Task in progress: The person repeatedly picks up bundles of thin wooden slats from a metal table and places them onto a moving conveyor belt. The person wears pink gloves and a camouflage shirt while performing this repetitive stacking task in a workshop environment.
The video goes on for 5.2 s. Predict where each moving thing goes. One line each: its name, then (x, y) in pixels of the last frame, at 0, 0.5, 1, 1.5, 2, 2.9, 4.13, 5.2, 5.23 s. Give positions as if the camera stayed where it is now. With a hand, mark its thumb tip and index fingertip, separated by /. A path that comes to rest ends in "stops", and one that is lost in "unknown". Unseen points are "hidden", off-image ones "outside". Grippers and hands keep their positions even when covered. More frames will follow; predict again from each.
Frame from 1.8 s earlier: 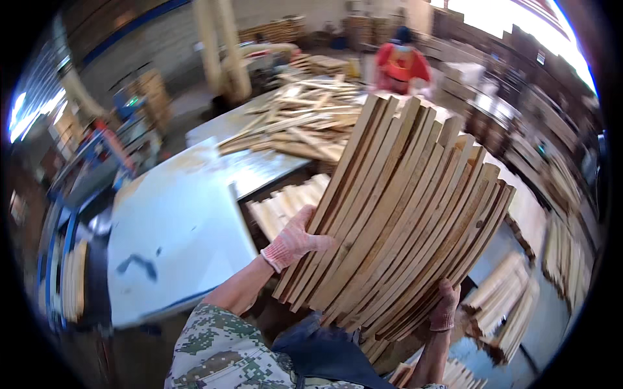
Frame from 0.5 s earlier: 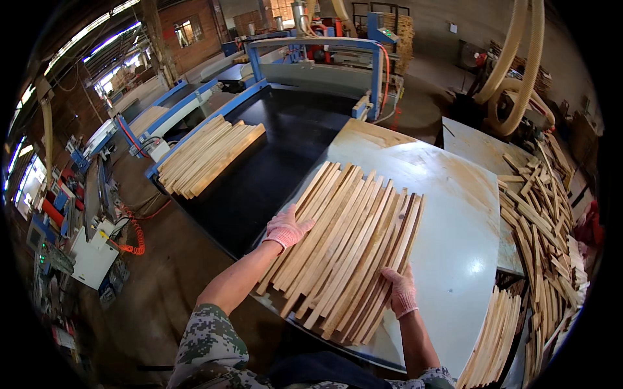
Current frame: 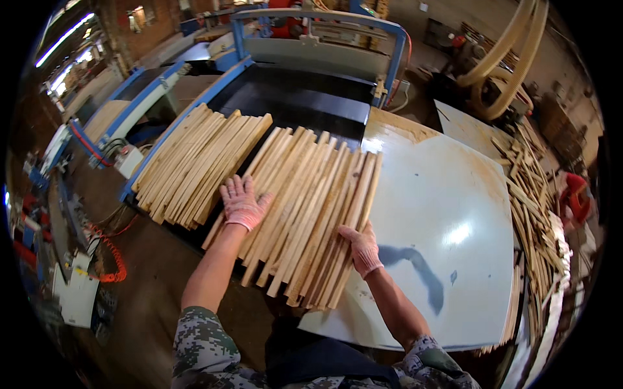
bundle of wooden slats: (300, 214) (293, 209) (287, 204) (285, 200) (285, 200) (285, 200) (285, 200) hidden hidden
single wooden slat: hidden hidden (351, 231) (375, 242) (329, 215) (329, 215) (329, 215) hidden hidden
single wooden slat: hidden hidden hidden (330, 220) (342, 223) (365, 233) (359, 233) hidden hidden
left hand: (267, 194)/(245, 174) (253, 186)/(233, 168) (243, 189)/(226, 172) (167, 183)/(152, 172) (139, 162)/(123, 150) (134, 159)/(126, 145) (239, 280)/(256, 274) outside outside
right hand: (341, 227)/(351, 218) (319, 221)/(345, 225) (335, 213)/(341, 223) (377, 229)/(394, 226) (341, 225)/(346, 223) (366, 247)/(393, 225) (266, 312)/(282, 297) outside outside

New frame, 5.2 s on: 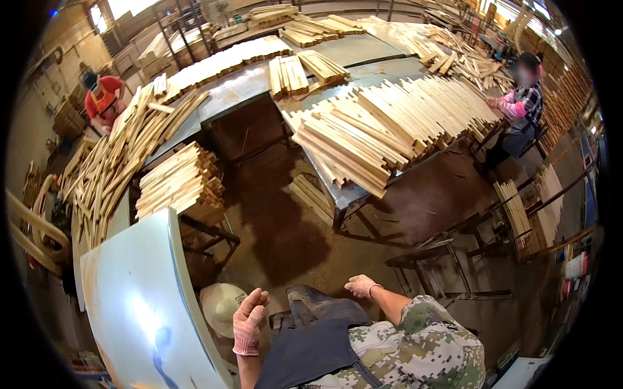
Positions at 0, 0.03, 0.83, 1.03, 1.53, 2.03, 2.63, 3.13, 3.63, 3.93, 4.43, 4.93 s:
bundle of wooden slats: (304, 72) (304, 72) (304, 72) (304, 72) (302, 68) (307, 67) (302, 74) (297, 77) (287, 76) (261, 68) (167, 92) (121, 200)
left hand: (261, 307)/(257, 291) (261, 300)/(258, 284) (225, 151)/(229, 151) (229, 130)/(232, 132) (275, 96)/(268, 101) (291, 94)/(290, 98) (292, 88)/(276, 92) (280, 86)/(276, 90) (271, 80)/(265, 87) (247, 74)/(240, 80) (173, 114)/(161, 125) (146, 221)/(144, 242)
right hand: (346, 287)/(349, 290) (345, 286)/(348, 288) (281, 166)/(286, 169) (278, 131)/(285, 130) (306, 89)/(317, 91) (311, 82)/(323, 83) (330, 73)/(337, 81) (323, 80)/(328, 90) (315, 76)/(317, 82) (294, 66)/(297, 73) (206, 71)/(210, 75) (133, 172)/(138, 172)

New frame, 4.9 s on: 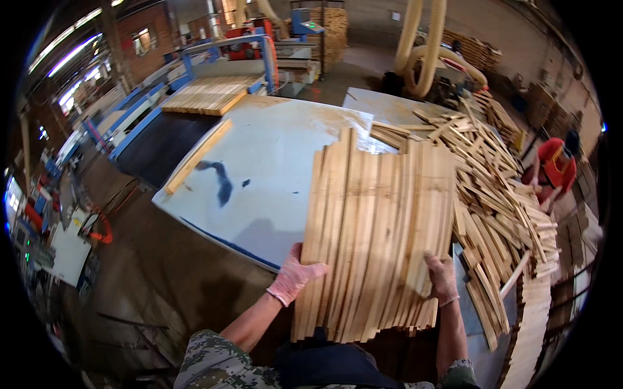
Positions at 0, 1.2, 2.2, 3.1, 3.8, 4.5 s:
single wooden slat: (201, 156) (209, 142) hidden hidden hidden hidden
single wooden slat: (196, 154) (202, 139) hidden hidden hidden hidden
bundle of wooden slats: (375, 238) (275, 198) (280, 192) stops
left hand: (327, 266)/(316, 246) (205, 161)/(190, 145) (227, 156)/(231, 147) (261, 333)/(273, 329) (255, 352)/(271, 352) (241, 380)/(255, 376)
right hand: (429, 253)/(427, 260) (312, 207)/(327, 203) (318, 280)/(325, 272) (265, 371)/(265, 370) outside outside

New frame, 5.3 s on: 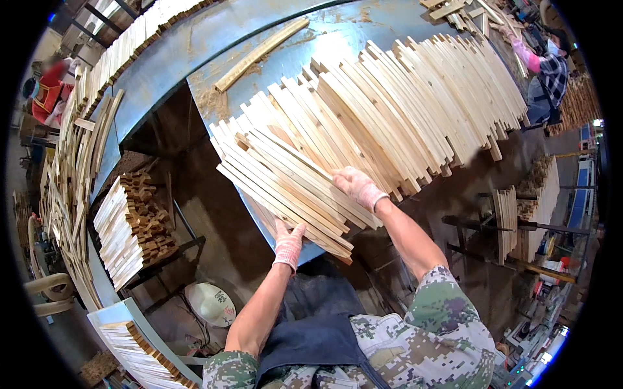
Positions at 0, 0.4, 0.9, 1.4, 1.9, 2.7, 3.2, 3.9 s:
bundle of wooden slats: (141, 358) (141, 358) (141, 358) (141, 358) (141, 358) (141, 358) (141, 358) (152, 365)
bundle of wooden slats: (297, 193) (288, 193) (290, 189) (160, 318) outside outside outside outside
left hand: (300, 223)/(280, 215) (308, 219)/(279, 214) (300, 226)/(266, 212) (203, 358)/(171, 358) outside outside outside outside
right hand: (335, 180)/(334, 174) (309, 171)/(323, 170) (307, 173)/(323, 176) (172, 314)/(181, 306) outside outside (155, 382)/(143, 373) (112, 326)/(109, 311)

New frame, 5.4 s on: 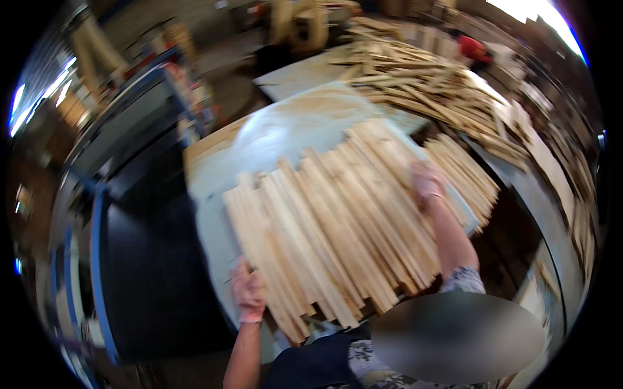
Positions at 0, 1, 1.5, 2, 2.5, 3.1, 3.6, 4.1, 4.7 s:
bundle of wooden slats: (365, 216) (274, 252) (151, 295) (139, 303) (156, 296) hidden hidden hidden hidden
bundle of wooden slats: (282, 251) (219, 278) (127, 301) (120, 309) (119, 300) hidden hidden hidden hidden
left hand: (257, 277)/(244, 259) (215, 297)/(187, 277) (133, 308)/(119, 296) (127, 307)/(115, 303) (124, 293)/(118, 285) (390, 351)/(394, 337) (444, 294)/(441, 287) (496, 245)/(492, 241) (523, 206)/(518, 206)
right hand: (414, 167)/(421, 170) (365, 192)/(381, 207) (207, 264)/(231, 264) (187, 283)/(205, 281) (186, 304)/(192, 295) (420, 366)/(417, 367) (403, 366)/(396, 371) (473, 306)/(471, 308) (514, 249)/(509, 253)

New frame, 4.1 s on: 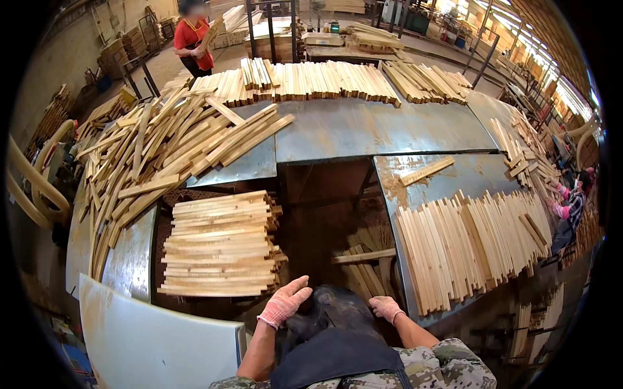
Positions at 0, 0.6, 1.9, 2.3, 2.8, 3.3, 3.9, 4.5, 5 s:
bundle of wooden slats: (259, 73) (259, 73) (257, 72) (259, 72) (273, 85) (274, 87) (280, 81) (244, 87) (193, 233)
left hand: (310, 291)/(306, 279) (313, 184)/(310, 184) (251, 90)/(237, 92) (254, 89)/(246, 92) (262, 103)/(258, 113) (263, 102)/(263, 112) (278, 96)/(274, 104) (269, 109)/(258, 118) (240, 237)/(233, 255)
right hand: (370, 303)/(370, 304) (356, 209)/(355, 215) (271, 90)/(276, 86) (271, 84)/(274, 86) (290, 99)/(290, 103) (287, 99)/(291, 100) (291, 94)/(297, 92) (279, 98)/(270, 95) (235, 211)/(209, 208)

